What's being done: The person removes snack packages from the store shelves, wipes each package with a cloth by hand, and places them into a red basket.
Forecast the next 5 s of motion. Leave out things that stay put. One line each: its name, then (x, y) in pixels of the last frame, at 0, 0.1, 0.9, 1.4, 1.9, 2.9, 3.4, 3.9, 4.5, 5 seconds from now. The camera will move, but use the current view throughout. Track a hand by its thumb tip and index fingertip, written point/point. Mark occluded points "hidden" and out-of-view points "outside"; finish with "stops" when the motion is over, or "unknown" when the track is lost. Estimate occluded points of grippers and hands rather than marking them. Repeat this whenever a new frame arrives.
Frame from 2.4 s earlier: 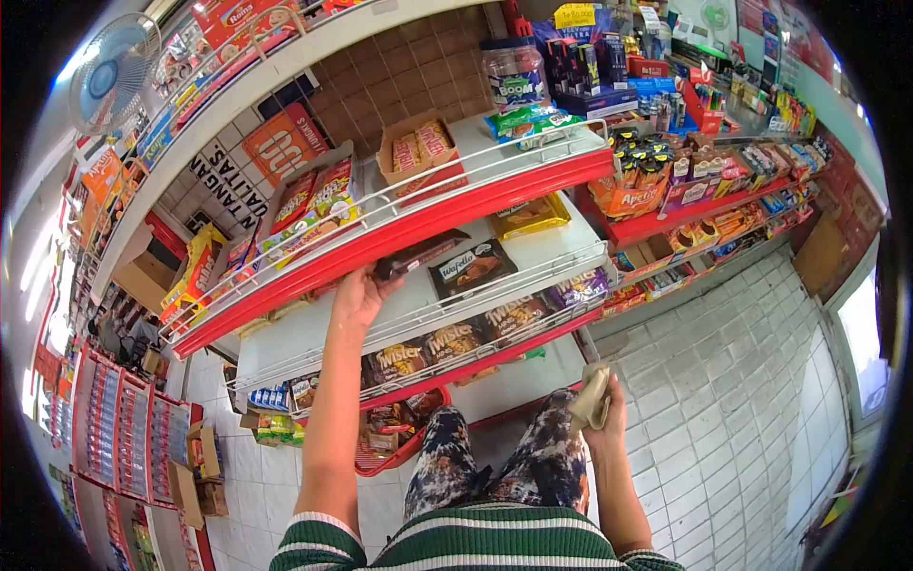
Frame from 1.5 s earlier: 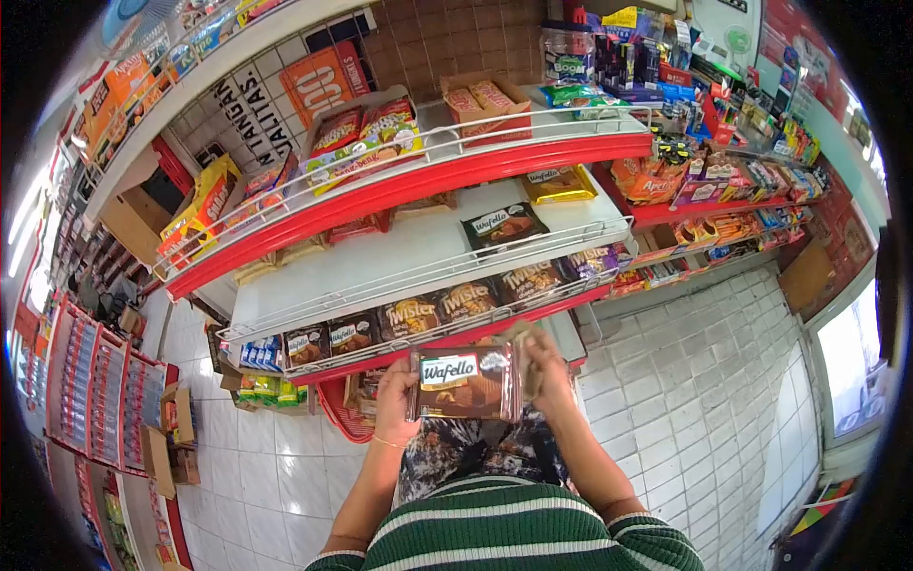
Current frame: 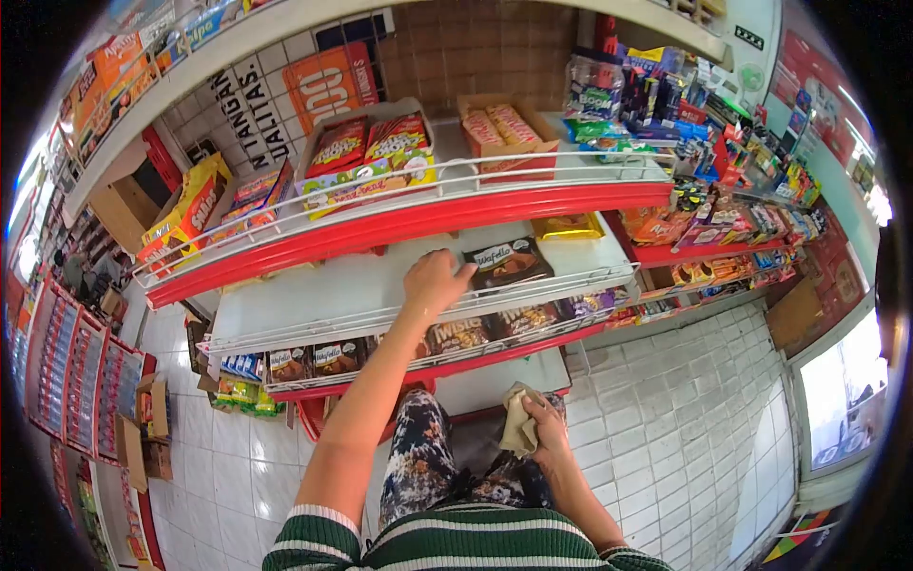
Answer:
brown Wafello wafer pack: (506, 264) (507, 263) (491, 357) (462, 419) (465, 432) (372, 412) stops
yellow Wafello wafer pack: (568, 226) (568, 226) (568, 226) (568, 226) (568, 226) (568, 226) (568, 226) (572, 237) (565, 370) (519, 391)
beige wiping cloth: (519, 420) (527, 425) (552, 384) (511, 398) (507, 408) (498, 426) (544, 421) (574, 406) (556, 373) (531, 442)
left hand: (468, 272)/(448, 266) (467, 268)/(448, 264) (455, 359)/(450, 358) (427, 414)/(414, 418) (422, 399)/(422, 404) (403, 399)/(403, 396) (544, 236)/(542, 244) (539, 218)/(541, 215) (515, 381)/(513, 382) (461, 385)/(459, 390)
right hand: (525, 399)/(521, 392) (536, 404)/(531, 395) (562, 374)/(573, 355) (514, 384)/(513, 369) (460, 406)/(442, 397) (501, 407)/(496, 403) (553, 400)/(545, 394) (586, 388)/(580, 382) (557, 370)/(566, 347) (543, 412)/(533, 387)

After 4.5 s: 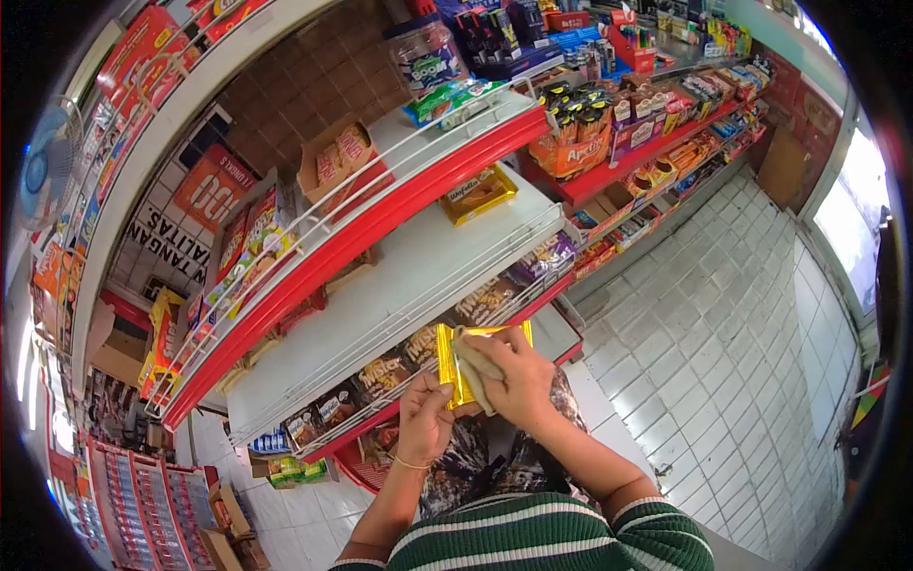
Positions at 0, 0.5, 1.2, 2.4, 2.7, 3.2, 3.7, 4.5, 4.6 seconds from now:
yellow Wafello wafer pack: (482, 364) (463, 392) (451, 438) (378, 442) (397, 418) stops
yellow Wafello wafer pack: (478, 194) (478, 194) (478, 194) (478, 194) (478, 194) (485, 196) (485, 199) (444, 400) (430, 411)
beige wiping cloth: (476, 368) (504, 434) (505, 412) (478, 427) (496, 417) (543, 393) (551, 392) (444, 407) (450, 405)
left hand: (444, 388)/(441, 391) (409, 404)/(409, 410) (410, 435)/(419, 433) (373, 448)/(376, 440) (424, 363)/(426, 364) (455, 208)/(451, 207) (449, 190)/(456, 189) (414, 419)/(411, 425) (399, 428)/(395, 436)
right hand: (481, 364)/(475, 340) (500, 403)/(492, 378) (516, 429)/(495, 399) (473, 429)/(473, 409) (491, 416)/(491, 398) (538, 394)/(540, 375) (544, 385)/(547, 368) (443, 404)/(438, 386) (445, 393)/(444, 377)

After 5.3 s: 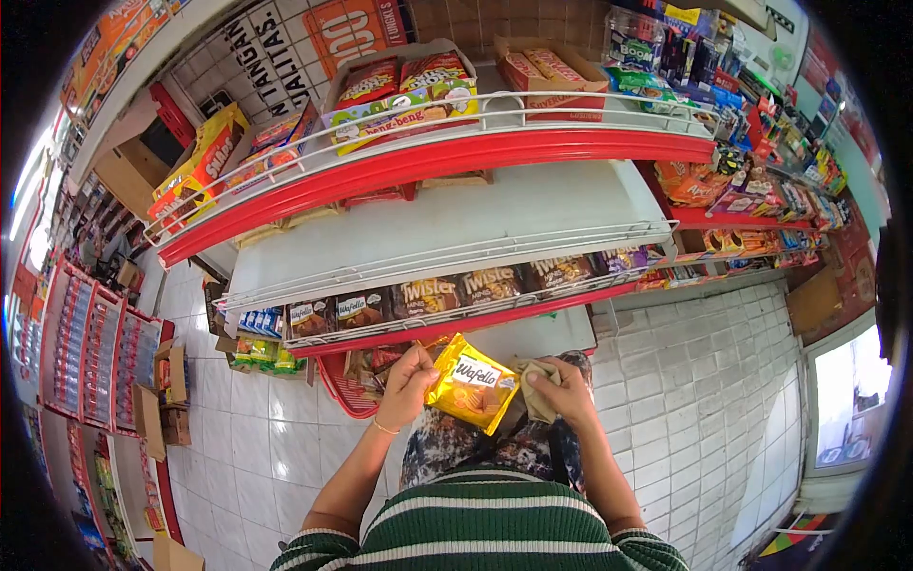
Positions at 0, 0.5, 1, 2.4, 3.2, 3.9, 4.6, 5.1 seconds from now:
yellow Wafello wafer pack: (472, 384) (496, 393) (422, 400) (426, 392) (422, 392) (422, 385) (409, 389) (466, 391)
beige wiping cloth: (538, 391) (511, 364) (481, 374) (488, 366) (438, 398) (481, 379) (497, 365) (490, 382)
left hand: (432, 371)/(426, 375) (447, 393)/(447, 388) (364, 391)/(406, 379) (413, 399)/(428, 375) (392, 390)/(407, 369) (386, 388)/(410, 376) (394, 399)/(391, 376) (457, 405)/(463, 385)
right hand: (527, 378)/(526, 366) (527, 369)/(504, 364) (472, 382)/(471, 357) (491, 341)/(491, 334) (432, 389)/(430, 370) (475, 372)/(480, 357) (489, 351)/(492, 339) (469, 375)/(461, 366)

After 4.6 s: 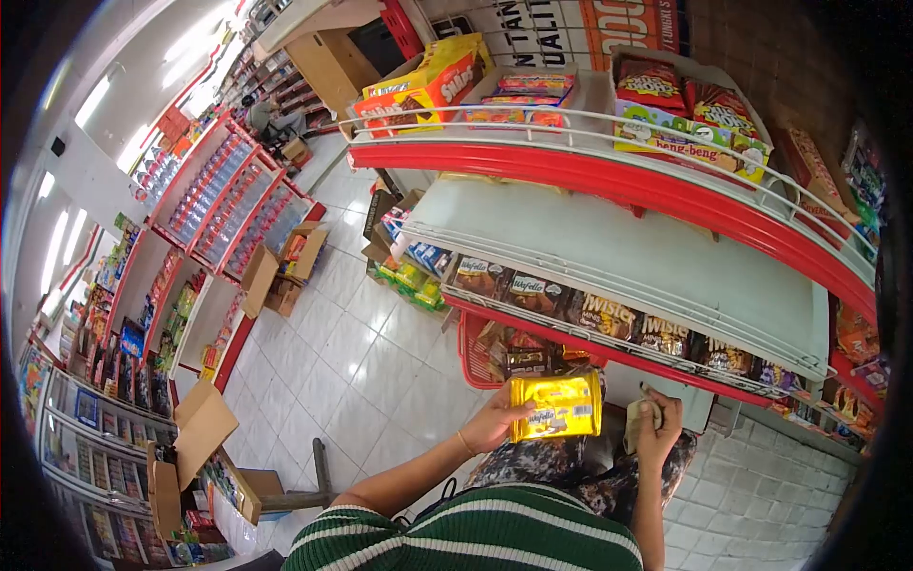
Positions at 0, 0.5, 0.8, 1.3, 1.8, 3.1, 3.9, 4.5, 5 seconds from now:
yellow Wafello wafer pack: (556, 405) (598, 436) (606, 448) (608, 475) (583, 480) (551, 409) (500, 369) (461, 354) (515, 358)
beige wiping cloth: (639, 423) (625, 435) (640, 454) (604, 444) (601, 470) (612, 438) (599, 348) (578, 397) (616, 431)
left hand: (535, 405)/(542, 380) (585, 440)/(602, 425) (591, 445)/(613, 432) (592, 464)/(614, 464) (547, 461)/(562, 452) (531, 413)/(532, 394) (471, 365)/(475, 353) (438, 348)/(443, 346) (496, 359)/(490, 356)
right hand: (640, 405)/(649, 395) (612, 419)/(610, 406) (621, 440)/(619, 432) (590, 437)/(586, 427) (592, 453)/(580, 452) (617, 422)/(625, 413) (607, 341)/(617, 315) (588, 380)/(589, 371) (628, 422)/(633, 412)

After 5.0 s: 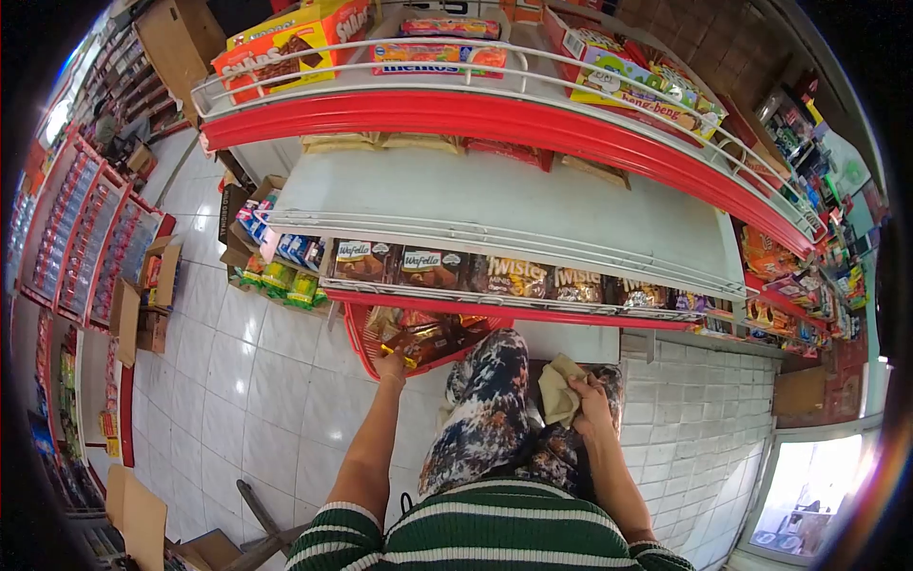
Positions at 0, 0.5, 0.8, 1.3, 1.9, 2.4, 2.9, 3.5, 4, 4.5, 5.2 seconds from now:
brown Twister Minis choco pack: (643, 295) (643, 295) (643, 295) (643, 295) (643, 295) (643, 295) (643, 295) (643, 295) (643, 295) (644, 298) (595, 382)
beige wiping cloth: (561, 390) (543, 382) (559, 367) (633, 394) (649, 418) (632, 418) (621, 421) (661, 389) (673, 315) (674, 314) (636, 399)
left hand: (396, 346)/(388, 344) (398, 357)/(387, 346) (397, 363)/(397, 358) (420, 357)/(418, 357) unknown
right hand: (570, 378)/(571, 367) (559, 370)/(560, 353) (575, 359)/(570, 337) (670, 365)/(645, 359) (660, 418)/(660, 395) (646, 418)/(645, 392) (634, 416)/(622, 405) (672, 379)/(670, 368) (681, 302)/(682, 291) (684, 304)/(681, 292) (639, 393)/(652, 380)

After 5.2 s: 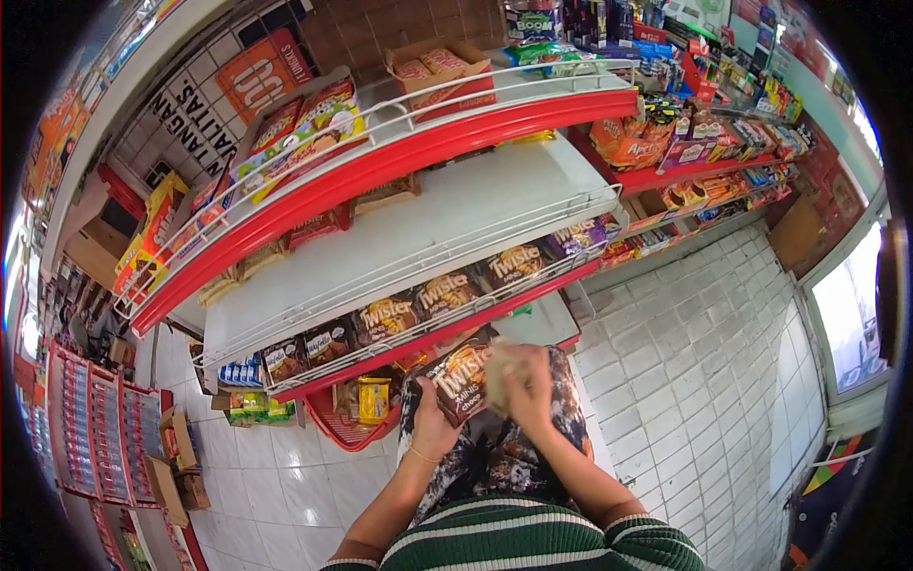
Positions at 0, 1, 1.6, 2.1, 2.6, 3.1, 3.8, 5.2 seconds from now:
brown Twister Minis choco pack: (464, 377) (471, 404) (494, 276) (511, 264) (511, 265) (499, 269) (460, 417) (451, 410)
beige wiping cloth: (502, 375) (502, 390) (525, 281) (539, 262) (531, 261) (529, 274) (495, 411) (515, 394)
left hand: (418, 377)/(459, 363) (424, 396)/(449, 376) (365, 422)/(378, 431) (372, 422)/(373, 423) (351, 446)/(348, 450) (370, 447)/(365, 464) (422, 412)/(439, 402) (395, 405)/(419, 383)
right hand: (503, 368)/(510, 350) (497, 372)/(503, 350) (517, 259)/(519, 257) (530, 241)/(527, 239) (528, 242)/(527, 239) (526, 252)/(517, 253) (491, 394)/(490, 382) (520, 373)/(518, 360)

